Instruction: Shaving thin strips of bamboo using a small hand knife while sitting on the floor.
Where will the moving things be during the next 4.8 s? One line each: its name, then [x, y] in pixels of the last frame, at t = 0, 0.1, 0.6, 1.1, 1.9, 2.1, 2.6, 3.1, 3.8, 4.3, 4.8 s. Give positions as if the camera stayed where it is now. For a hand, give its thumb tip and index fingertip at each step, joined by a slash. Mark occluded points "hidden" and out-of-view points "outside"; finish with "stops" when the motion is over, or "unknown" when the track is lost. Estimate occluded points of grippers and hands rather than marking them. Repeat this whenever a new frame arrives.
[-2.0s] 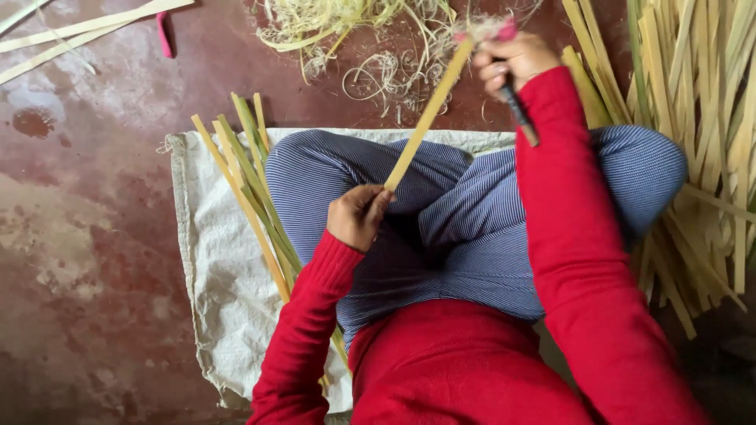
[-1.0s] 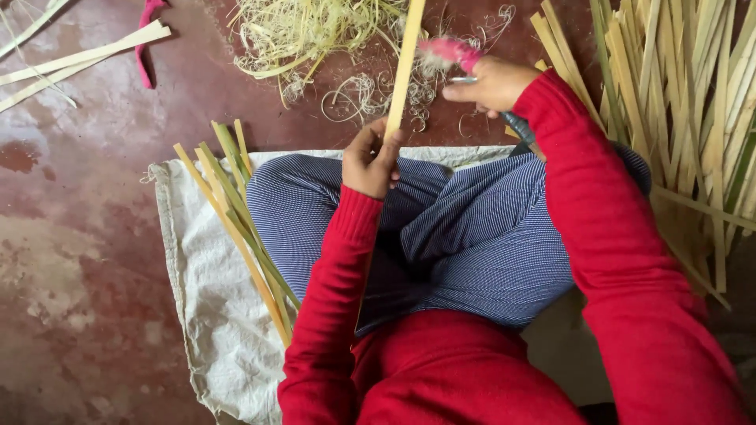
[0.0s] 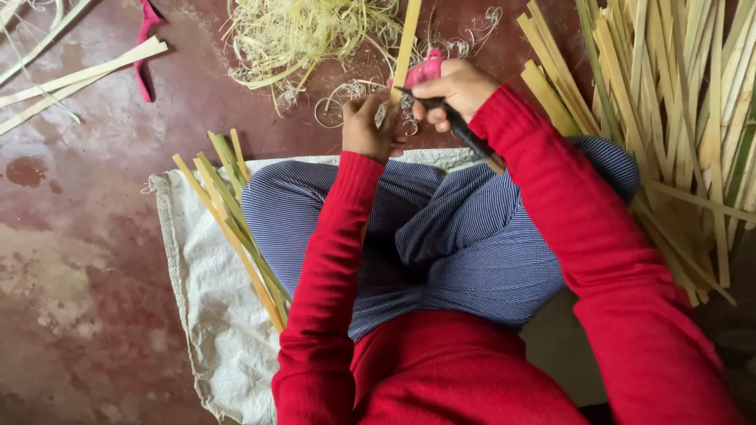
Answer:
thin yellow bamboo strip: [399, 80] [399, 94] [403, 100] [403, 126] [404, 130] [398, 112] [399, 111] [404, 136] [402, 127] [395, 109] [395, 131]
small black-handled knife: [458, 125] [460, 120] [462, 124] [465, 124] [470, 128] [454, 150] [451, 154] [472, 120] [467, 119] [444, 151] [453, 138]
left hand: [400, 109]/[393, 95] [400, 106]/[373, 83] [399, 112]/[396, 112] [401, 148]/[396, 146] [399, 156]/[393, 155] [396, 141]/[394, 143] [391, 136]/[393, 137] [390, 173]/[388, 174] [399, 157]/[394, 158] [394, 142]/[390, 144] [395, 153]/[388, 150]
right hand: [416, 88]/[411, 85] [419, 73]/[416, 70] [415, 89]/[401, 75] [423, 96]/[421, 93] [431, 99]/[410, 94] [412, 126]/[408, 128] [404, 128]/[394, 125] [428, 84]/[420, 72] [425, 87]/[416, 71] [402, 130]/[397, 119] [408, 120]/[403, 116]

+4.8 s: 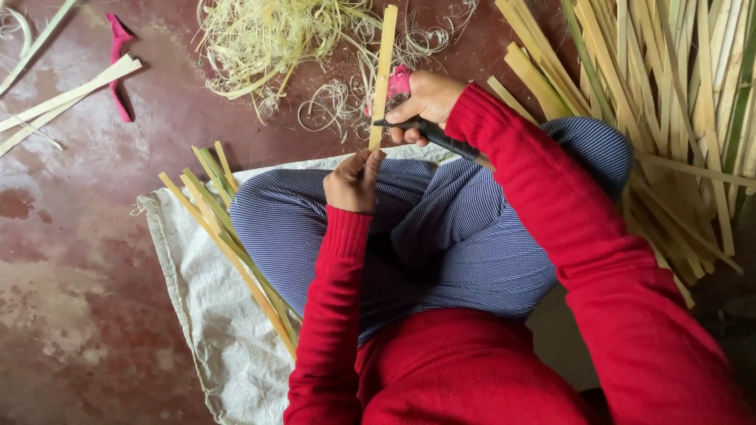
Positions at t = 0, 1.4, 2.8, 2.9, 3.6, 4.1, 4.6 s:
thin yellow bamboo strip: [377, 132] [361, 159] [394, 172] [401, 200] [397, 208] [408, 187] [395, 126]
small black-handled knife: [436, 135] [476, 96] [467, 115] [510, 78] [474, 128] [482, 117] [463, 123]
left hand: [379, 155]/[372, 152] [367, 177]/[367, 183] [396, 198]/[394, 207] [398, 231]/[398, 237] [392, 149]/[395, 156] [348, 33]/[345, 26] [396, 147]/[399, 148]
right hand: [389, 120]/[384, 117] [441, 34]/[430, 32] [421, 76]/[413, 69] [483, 22]/[472, 16] [425, 85]/[425, 85] [441, 68]/[435, 61] [433, 58]/[414, 69]

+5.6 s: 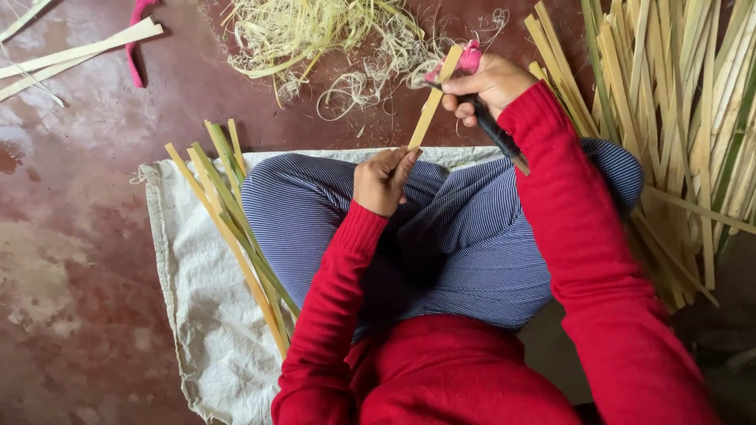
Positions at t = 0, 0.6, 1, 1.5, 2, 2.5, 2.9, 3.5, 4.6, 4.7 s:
thin yellow bamboo strip: [422, 128] [404, 130] [399, 105] [416, 148] [404, 132] [414, 139] [397, 127] [407, 115] [412, 154] [399, 158]
small black-handled knife: [486, 122] [465, 142] [455, 154] [506, 103] [484, 124] [474, 118] [473, 143] [456, 152] [510, 114] [538, 94]
left hand: [417, 156]/[416, 154] [403, 149]/[405, 148] [395, 134]/[398, 151] [408, 182]/[406, 191] [394, 164]/[395, 157] [414, 164]/[401, 159] [399, 152]/[397, 141] [399, 150]/[397, 143] [398, 191]/[399, 185] [389, 194]/[389, 187]
right hand: [446, 85]/[431, 75] [425, 107]/[421, 106] [408, 128]/[411, 126] [474, 49]/[475, 46] [454, 46]/[455, 55] [452, 56]/[453, 46] [432, 94]/[423, 87] [408, 123]/[394, 116] [472, 54]/[456, 39] [514, 21]/[515, 20]

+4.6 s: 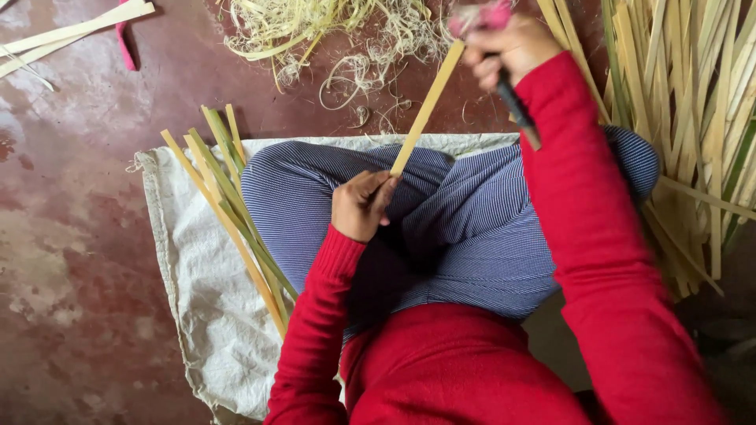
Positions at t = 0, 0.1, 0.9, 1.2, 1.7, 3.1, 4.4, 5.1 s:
thin yellow bamboo strip: [410, 144] [396, 148] [403, 134] [410, 150] [408, 111] [390, 138] [409, 134] [418, 72]
small black-handled knife: [512, 100] [542, 79] [465, 116] [500, 86] [468, 110] [518, 101] [486, 111] [470, 120]
left hand: [396, 183]/[397, 176] [387, 186]/[386, 178] [400, 160]/[407, 164] [387, 206]/[388, 212] [401, 138]/[401, 140] [383, 166]/[384, 170] [400, 169]/[400, 172] [416, 95]/[417, 87]
right hand: [473, 37]/[456, 20] [517, 1]/[518, 0] [431, 59]/[433, 42] [488, 11]/outside [442, 36]/[433, 26] [487, 27]/[469, 10] [443, 70]/[445, 70] [427, 84]/[425, 82]

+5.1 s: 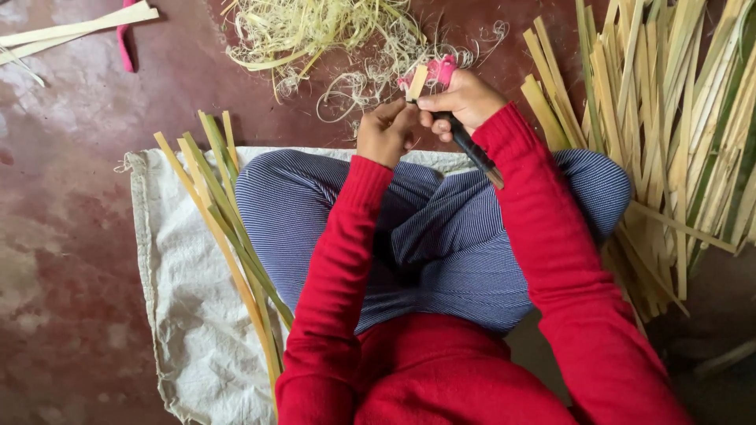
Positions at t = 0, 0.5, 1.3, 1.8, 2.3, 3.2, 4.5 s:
thin yellow bamboo strip: [415, 90] [415, 105] [418, 110] [406, 111] [408, 113] [406, 121] [402, 129]
small black-handled knife: [462, 137] [488, 127] [472, 131] [466, 142] [468, 132] [462, 134] [493, 126]
left hand: [412, 110]/[412, 104] [406, 122]/[408, 113] [416, 127]/[414, 133] [402, 125]/[402, 135] [407, 131]/[407, 137] [402, 140]/[403, 148] [399, 154]/[399, 164]
right hand: [423, 101]/[421, 99] [455, 70]/[449, 58] [433, 90]/[429, 83] [419, 97]/[402, 86] [427, 93]/[426, 91] [420, 98]/[421, 93] [461, 60]/[442, 51]

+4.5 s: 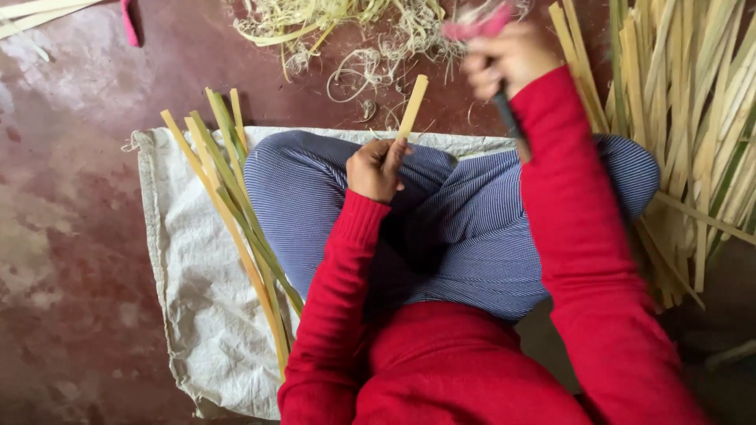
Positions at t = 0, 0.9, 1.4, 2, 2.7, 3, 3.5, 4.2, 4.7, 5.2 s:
thin yellow bamboo strip: [410, 116] [417, 119] [412, 116] [419, 90] [402, 105] [406, 101] [408, 103] [411, 107] [420, 111] [402, 104]
small black-handled knife: [506, 112] [485, 124] [473, 128] [474, 132] [497, 118] [478, 123] [469, 137] [471, 126] [489, 115] [470, 139]
left hand: [406, 142]/[406, 153] [412, 147]/[413, 154] [420, 130]/[399, 102] [417, 111]/[418, 112] [400, 127]/[404, 132] [401, 124]/[401, 139] [403, 125]/[405, 130] [407, 127]/[405, 136] [414, 138]/[412, 145] [400, 129]/[403, 138]
right hand: [473, 41]/[453, 32] [437, 66]/[438, 60] [439, 58]/[453, 66] [432, 91]/[424, 92] [465, 46]/[465, 41] [444, 60]/[433, 51] [429, 91]/[428, 84] [430, 85]/[415, 70] [451, 66]/[447, 59] [424, 86]/[401, 77]

